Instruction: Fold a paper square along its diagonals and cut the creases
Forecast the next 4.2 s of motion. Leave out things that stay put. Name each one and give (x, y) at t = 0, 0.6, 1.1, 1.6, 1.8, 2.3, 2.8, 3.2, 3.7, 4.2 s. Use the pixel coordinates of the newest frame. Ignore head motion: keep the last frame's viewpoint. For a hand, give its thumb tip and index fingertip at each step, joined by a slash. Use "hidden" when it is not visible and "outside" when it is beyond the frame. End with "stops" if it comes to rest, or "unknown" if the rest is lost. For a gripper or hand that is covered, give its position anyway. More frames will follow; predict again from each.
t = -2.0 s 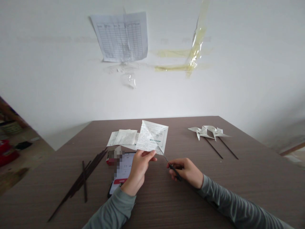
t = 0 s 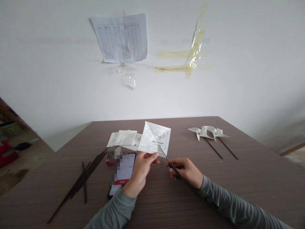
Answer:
creased printed paper square: (155, 139) (155, 139) (156, 139) (156, 139) (157, 139) (157, 140) (154, 137) (155, 139) (165, 147) (167, 145)
black-handled scissors: (170, 163) (170, 163) (170, 163) (170, 163) (170, 163) (169, 162) (171, 164) (178, 155) (183, 146) (183, 147)
right hand: (164, 171)/(165, 170) (165, 172)/(165, 170) (164, 172)/(166, 169) (164, 172)/(166, 170) (164, 171)/(166, 170) (163, 172)/(166, 171) (166, 172)/(167, 171) (172, 159)/(172, 155) (177, 148)/(178, 145) (175, 150)/(179, 145)

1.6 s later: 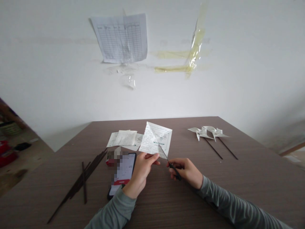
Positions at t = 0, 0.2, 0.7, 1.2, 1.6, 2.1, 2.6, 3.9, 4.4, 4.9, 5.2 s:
creased printed paper square: (156, 139) (157, 139) (157, 140) (154, 137) (155, 139) (165, 147) (167, 145) (167, 145) (165, 147) stops
black-handled scissors: (170, 163) (170, 163) (169, 163) (171, 165) (178, 155) (183, 146) (183, 147) (181, 149) (180, 150) stops
left hand: (163, 153)/(156, 157) (163, 154)/(156, 157) (163, 154)/(156, 156) (159, 151)/(153, 154) (158, 150)/(152, 154) (163, 154)/(158, 158) (164, 155)/(159, 158) (166, 156)/(160, 158) (163, 155)/(160, 157) (166, 159)/(164, 158) (165, 158)/(163, 157)
right hand: (164, 172)/(166, 171) (164, 172)/(166, 170) (163, 173)/(167, 171) (166, 172)/(167, 171) (173, 159)/(172, 155) (177, 148)/(178, 145) (175, 150)/(179, 146) (173, 151)/(177, 147) (172, 153)/(175, 148) (170, 152)/(174, 148) (169, 153)/(173, 147)

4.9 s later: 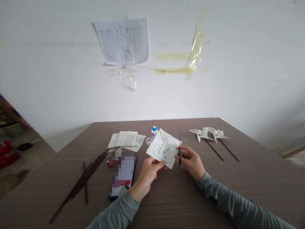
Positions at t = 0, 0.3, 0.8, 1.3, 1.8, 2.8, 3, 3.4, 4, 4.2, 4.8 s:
creased printed paper square: (164, 148) (165, 148) (157, 142) (155, 140) (152, 139) stops
black-handled scissors: (180, 152) (179, 153) (179, 155) (175, 162) (172, 169) stops
left hand: (168, 161)/(166, 160) (166, 160)/(164, 158) (162, 155)/(158, 155) (159, 154)/(155, 154) (158, 152)/(153, 152) stops
right hand: (171, 154)/(175, 150) (171, 155)/(174, 149) (173, 156)/(173, 153) (168, 169)/(169, 163) (167, 179)/(166, 171) (167, 182)/(167, 176) (167, 183)/(167, 176) (167, 183)/(168, 176) (166, 183)/(167, 177) (166, 183)/(167, 176) (165, 181)/(166, 174)

